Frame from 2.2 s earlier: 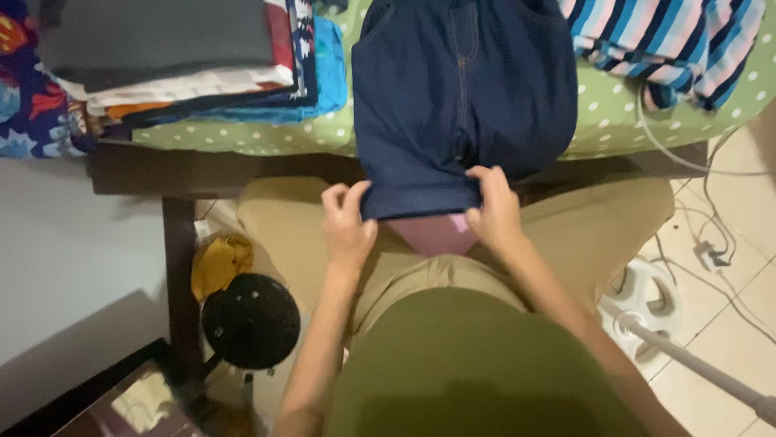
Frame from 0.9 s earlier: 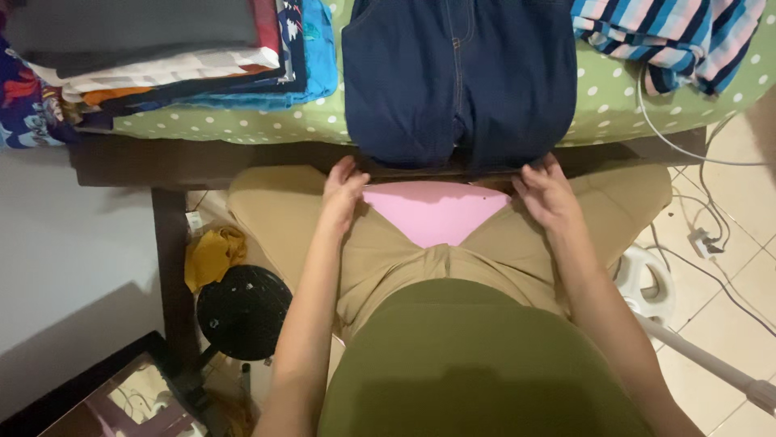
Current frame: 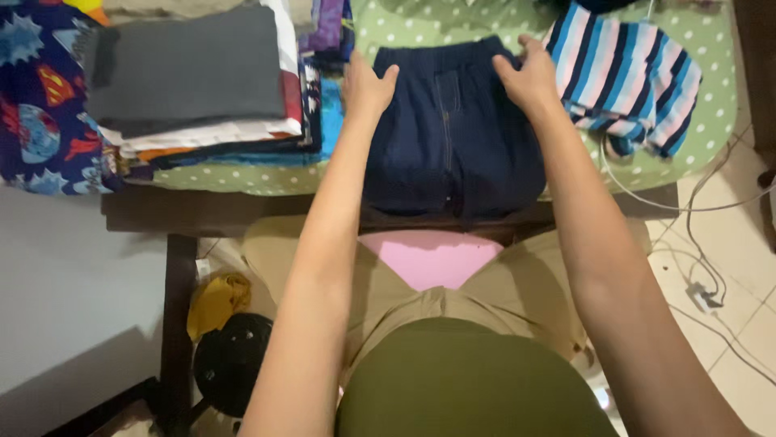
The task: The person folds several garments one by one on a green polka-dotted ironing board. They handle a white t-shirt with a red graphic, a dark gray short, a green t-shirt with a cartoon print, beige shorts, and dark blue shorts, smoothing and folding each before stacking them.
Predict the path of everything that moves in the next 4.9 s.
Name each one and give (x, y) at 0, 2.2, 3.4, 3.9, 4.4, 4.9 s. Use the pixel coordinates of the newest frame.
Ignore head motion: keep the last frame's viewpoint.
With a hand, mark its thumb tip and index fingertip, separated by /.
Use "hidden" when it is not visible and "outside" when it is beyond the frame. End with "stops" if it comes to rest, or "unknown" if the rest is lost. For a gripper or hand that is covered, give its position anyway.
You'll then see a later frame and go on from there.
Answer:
dark blue denim shorts: (451, 131) (486, 103) (540, 119) (533, 125) (550, 117) (557, 115)
left hand: (394, 64)/(362, 48) (364, 108)/(360, 86) (479, 146)/(448, 105) (399, 147)/(392, 132) (436, 172)/(407, 164) (443, 175)/(421, 159)
right hand: (496, 54)/(523, 31) outside (658, 73)/(659, 74) (654, 95)/(690, 74) (405, 89)/(420, 93) (456, 29)/(456, 70)

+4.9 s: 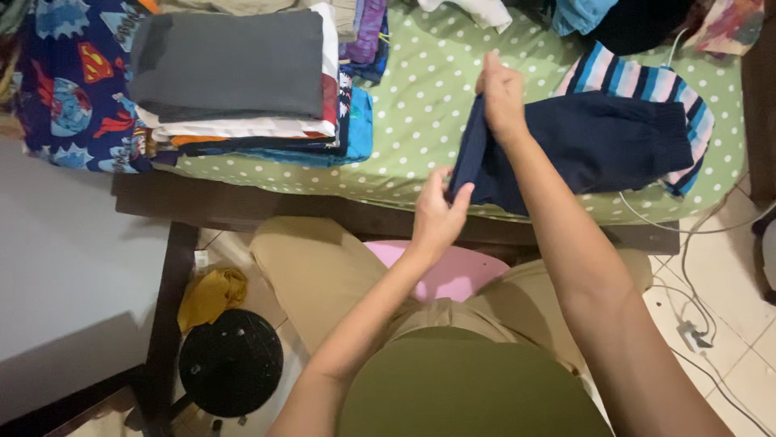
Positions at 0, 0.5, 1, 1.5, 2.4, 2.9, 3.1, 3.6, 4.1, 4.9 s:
dark blue denim shorts: (575, 143) (542, 161) (556, 153) (538, 144) (432, 152) (452, 8) outside outside outside outside
left hand: (466, 189)/(446, 171) (438, 188)/(418, 177) (492, 158)/(464, 120) (473, 133)/(485, 122) (385, 147)/(348, 141) outside unknown
right hand: (490, 54)/(485, 91) (537, 110)/(544, 94) (655, 141)/(666, 151) (572, 118)/(613, 103) (474, 148)/(483, 145) (546, 9)/outside outside (325, 18)/outside (306, 8)/outside (589, 142)/(614, 109)

